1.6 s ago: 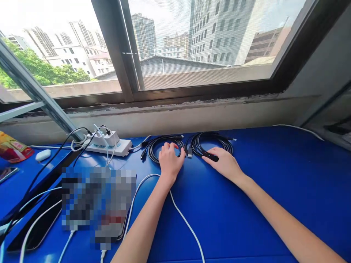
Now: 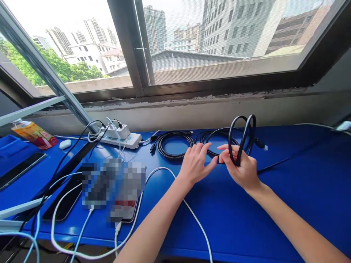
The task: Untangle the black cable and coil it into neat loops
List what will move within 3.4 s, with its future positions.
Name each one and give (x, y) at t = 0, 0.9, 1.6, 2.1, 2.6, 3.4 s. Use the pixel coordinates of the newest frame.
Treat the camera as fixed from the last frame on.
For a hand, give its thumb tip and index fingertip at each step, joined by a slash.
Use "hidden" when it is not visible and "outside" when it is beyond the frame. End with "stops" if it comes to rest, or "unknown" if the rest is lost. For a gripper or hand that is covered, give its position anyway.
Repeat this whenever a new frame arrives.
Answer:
thick black cable: (239, 140) (213, 150) (209, 157) (219, 150) (210, 158) (207, 157)
left hand: (213, 157)/(210, 146) (192, 141)/(193, 140) (186, 137)/(194, 148) (195, 143)/(198, 143) unknown
right hand: (224, 152)/(218, 149) (209, 158)/(205, 151) (203, 169)/(201, 164) (229, 152)/(222, 151) (199, 174)/(203, 175) (199, 174)/(213, 185)

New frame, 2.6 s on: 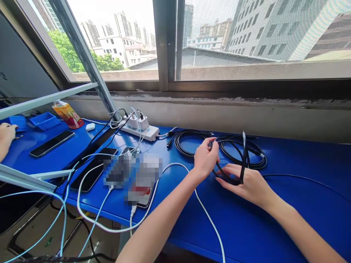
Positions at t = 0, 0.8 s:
right hand: (219, 175)/(222, 178) (220, 175)/(232, 189)

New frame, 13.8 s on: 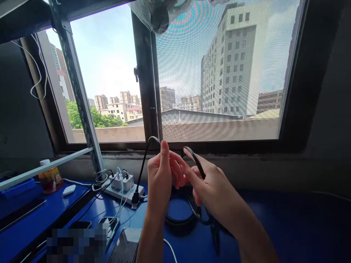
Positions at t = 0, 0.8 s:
left hand: (168, 137)/(181, 168) (195, 156)/(191, 184)
right hand: (181, 162)/(181, 149) (186, 183)/(182, 168)

